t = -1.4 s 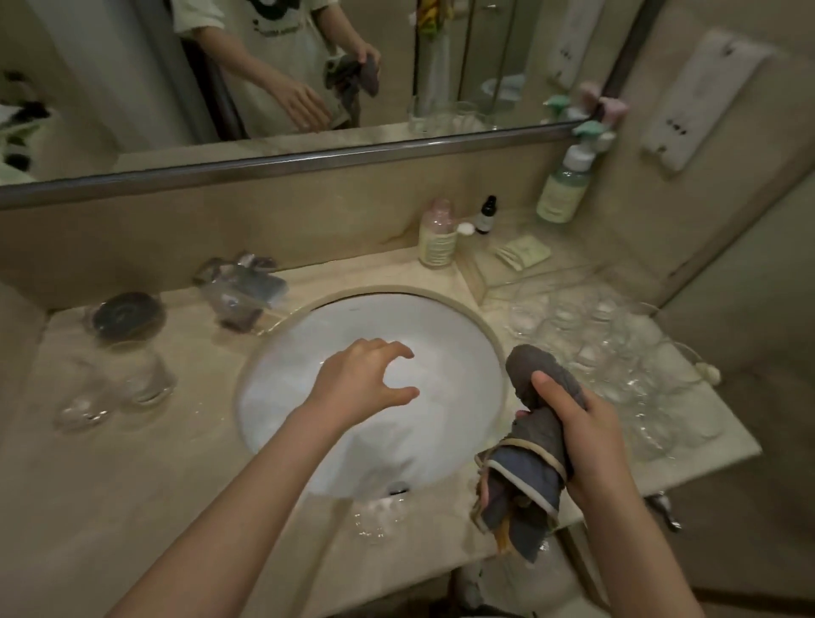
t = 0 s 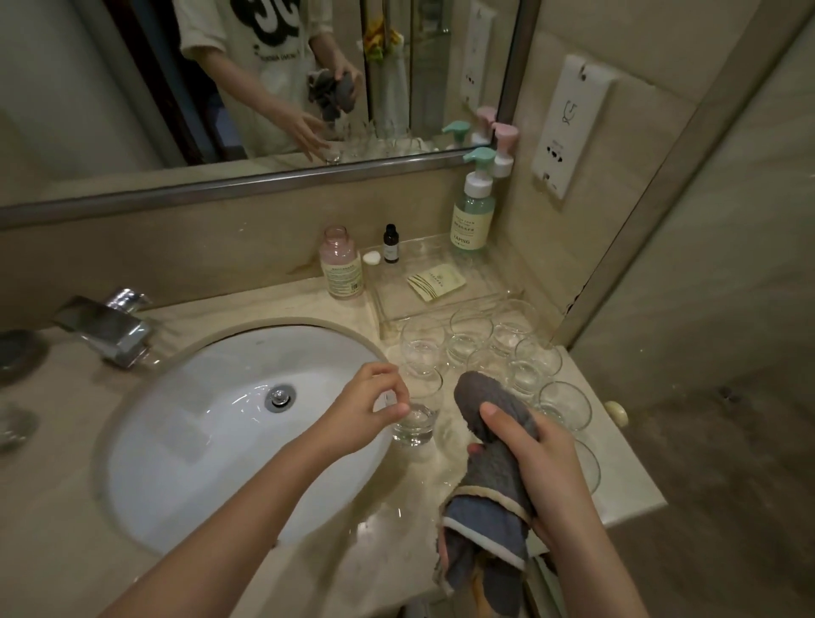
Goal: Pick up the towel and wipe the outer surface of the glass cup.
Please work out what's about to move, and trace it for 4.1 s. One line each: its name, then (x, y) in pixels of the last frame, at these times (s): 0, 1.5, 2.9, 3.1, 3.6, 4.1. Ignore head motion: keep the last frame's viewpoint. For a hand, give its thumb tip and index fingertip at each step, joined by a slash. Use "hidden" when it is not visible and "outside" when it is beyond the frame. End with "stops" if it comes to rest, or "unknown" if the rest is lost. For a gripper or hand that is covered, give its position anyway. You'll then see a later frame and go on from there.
gray towel: (486, 491) (331, 436) (362, 436) (365, 456) (401, 455) (372, 452)
clear glass cup: (415, 408) (269, 345) (302, 343) (312, 337) (350, 343) (305, 341)
left hand: (409, 404)/(408, 406) (208, 331)/(187, 186) (352, 340)/(249, 210) (334, 354)/(260, 198) (366, 351)/(287, 200) (325, 353)/(252, 201)
right hand: (481, 407)/(473, 414) (337, 356)/(335, 266) (370, 365)/(372, 273) (368, 366)/(375, 279) (416, 363)/(405, 298) (369, 369)/(374, 293)

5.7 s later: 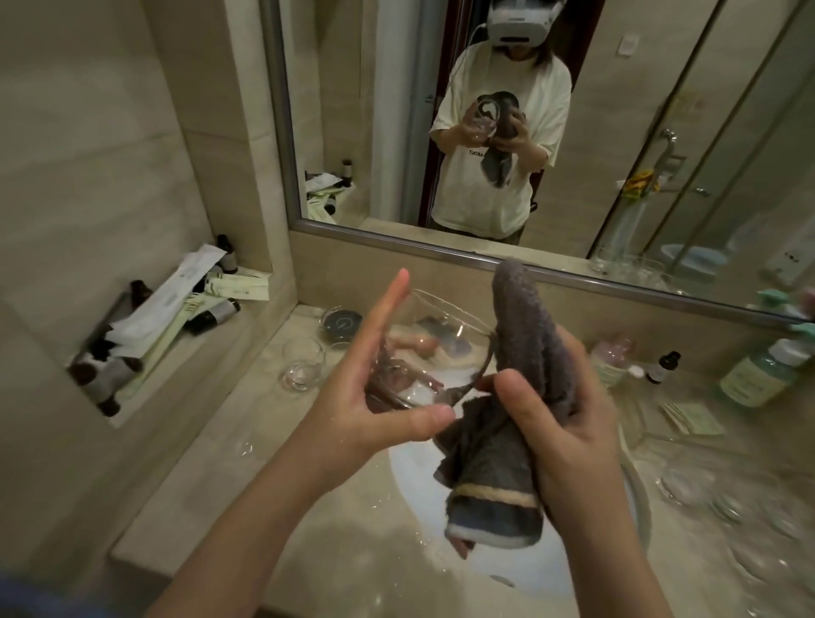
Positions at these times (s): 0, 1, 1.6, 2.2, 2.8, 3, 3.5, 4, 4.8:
gray towel: (507, 414) (404, 518) (400, 513) (399, 499) (389, 503) (370, 488) (390, 478) (393, 471) (411, 490)
clear glass cup: (430, 354) (355, 422) (349, 421) (363, 399) (364, 401) (356, 383) (366, 382) (372, 377) (354, 420)
left hand: (456, 424)/(411, 271) (347, 435)/(392, 369) (329, 432)/(353, 382) (341, 424)/(371, 356) (348, 413)/(388, 360) (336, 390)/(369, 348) (348, 408)/(385, 350) (351, 404)/(388, 342) (340, 456)/(375, 376)
right hand: (493, 378)/(506, 321) (364, 460)/(361, 463) (345, 482)/(351, 474) (358, 460)/(364, 451) (369, 438)/(358, 433) (351, 425)/(340, 407) (353, 433)/(363, 423) (360, 431)/(367, 414) (357, 461)/(366, 455)

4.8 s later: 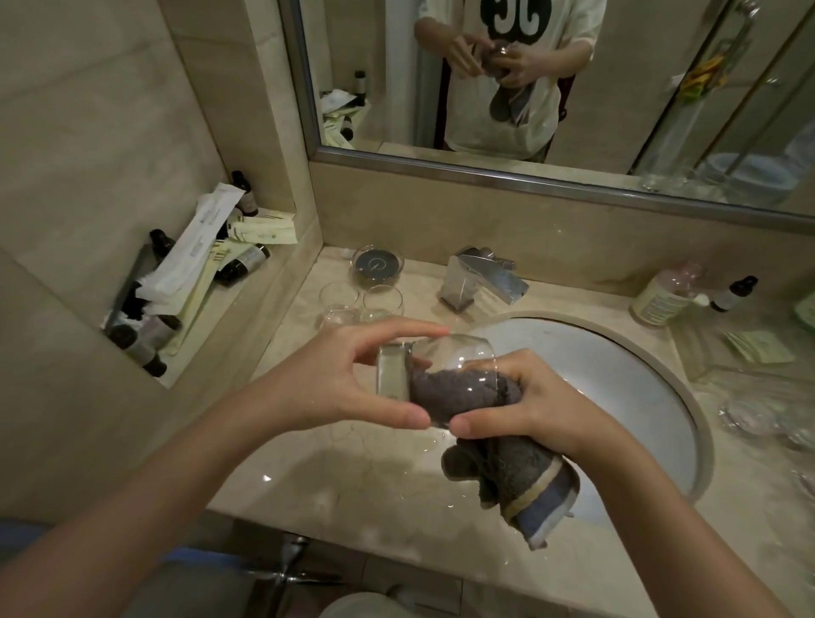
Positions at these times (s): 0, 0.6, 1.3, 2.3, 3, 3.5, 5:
gray towel: (509, 452) (468, 456) (447, 418) (498, 413) (496, 410) (489, 415) outside
clear glass cup: (437, 380) (390, 408) (356, 368) (422, 318) (424, 321) (413, 320) hidden
left hand: (432, 423)/(458, 328) (393, 425)/(417, 358) (358, 368)/(367, 328) (431, 336)/(428, 287) (430, 339)/(428, 293) (420, 340)/(419, 294) (778, 460)/(773, 431)
right hand: (447, 424)/(448, 414) (409, 435)/(407, 416) (423, 369)/(430, 378) (499, 362)/(497, 374) (499, 362)/(497, 371) (493, 366)/(491, 377) outside

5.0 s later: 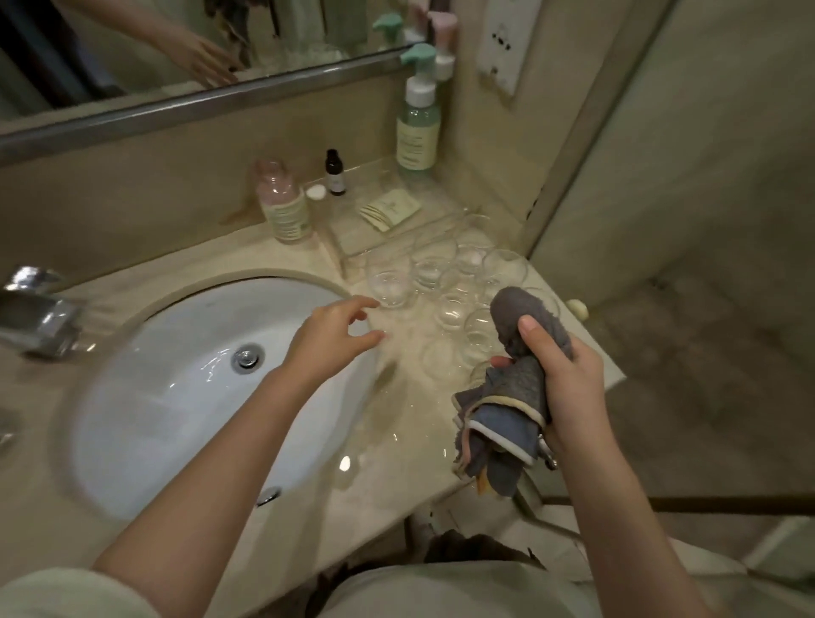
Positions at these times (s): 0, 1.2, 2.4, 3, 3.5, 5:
gray towel: (507, 395) (458, 352) outside outside outside hidden
clear glass cup: (391, 278) (384, 292) outside outside outside outside
left hand: (382, 334)/(377, 305) (363, 261)/(360, 271) unknown
right hand: (517, 321)/(511, 327) (437, 282)/(436, 297) outside unknown

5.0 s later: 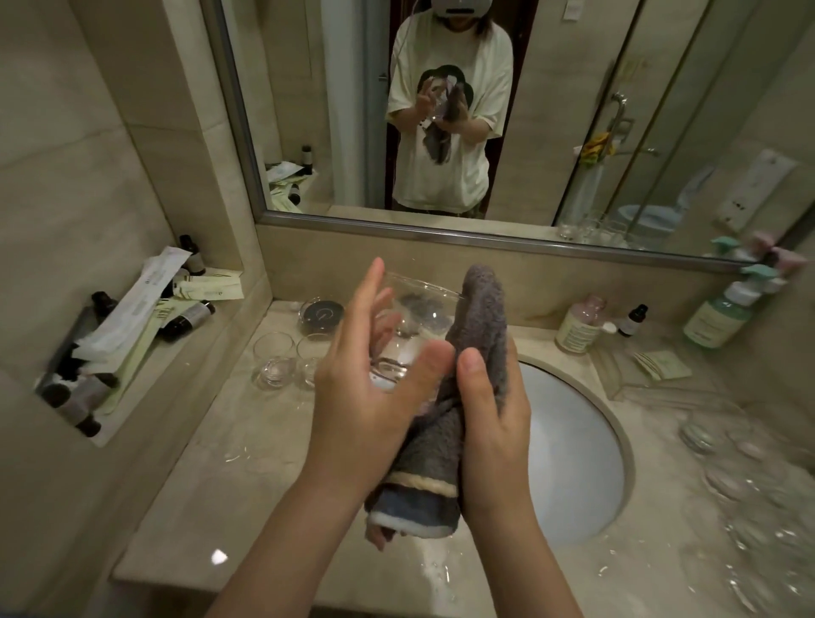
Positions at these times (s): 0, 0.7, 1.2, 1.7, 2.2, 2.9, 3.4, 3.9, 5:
gray towel: (443, 414) (475, 415) (494, 409) (556, 470) (518, 498) (523, 480) (529, 477) (529, 493) (757, 522)
clear glass cup: (413, 338) (456, 339) (451, 335) (457, 384) (444, 421) (458, 395) (471, 396) (474, 408) (654, 428)
left hand: (442, 337)/(391, 251) (482, 343)/(441, 256) (487, 396)/(445, 262) (455, 430)/(482, 324) (451, 451)/(480, 369) (441, 411)/(464, 343) (463, 417)/(486, 343) (464, 428)/(489, 355) (641, 468)/(672, 370)
right hand: (463, 352)/(457, 306) (503, 343)/(492, 312) (493, 360)/(513, 322) (502, 438)/(465, 404) (479, 447)/(462, 454) (460, 468)/(460, 442) (485, 472)/(467, 433) (479, 473)/(474, 451) (666, 497)/(668, 476)

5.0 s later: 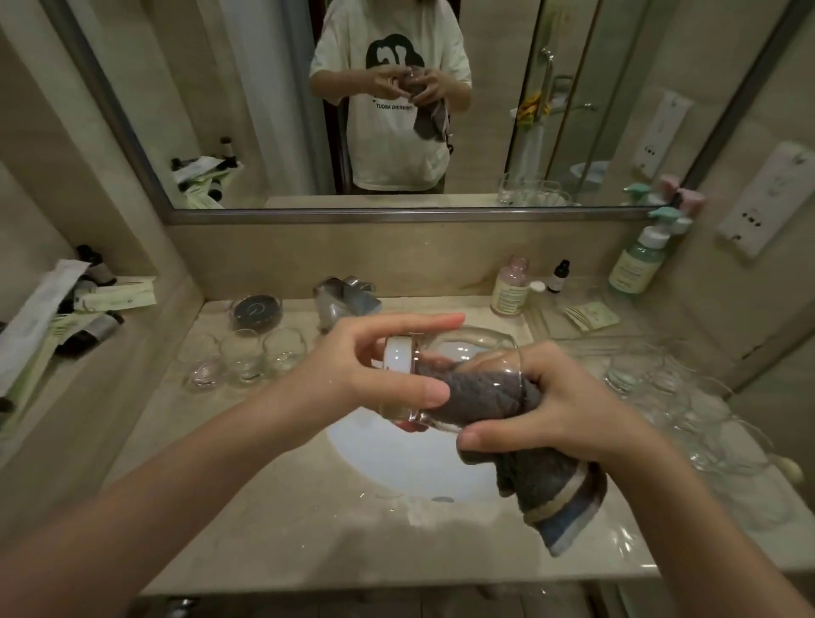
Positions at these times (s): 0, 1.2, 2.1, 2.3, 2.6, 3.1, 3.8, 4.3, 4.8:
gray towel: (528, 452) (749, 418) (579, 406) (485, 394) (373, 379) (292, 409) (273, 427) (275, 429) (341, 433)
clear glass cup: (452, 378) (644, 377) (474, 388) (398, 383) (293, 369) (211, 396) (193, 400) stops
left hand: (444, 418)/(474, 320) (700, 397)/(705, 318) (518, 397)/(524, 331) (426, 390)/(432, 325) (295, 386)/(294, 315) (224, 398)/(196, 359) (202, 403)/(168, 375) (204, 407)/(170, 377) (248, 393)/(247, 365)
right hand: (458, 442)/(455, 422) (697, 392)/(685, 392) (513, 405)/(487, 376) (435, 384)/(421, 359) (343, 345)/(353, 351) (269, 367)/(283, 374) (262, 379)/(267, 384) (263, 380)/(272, 390) (337, 375)/(342, 385)

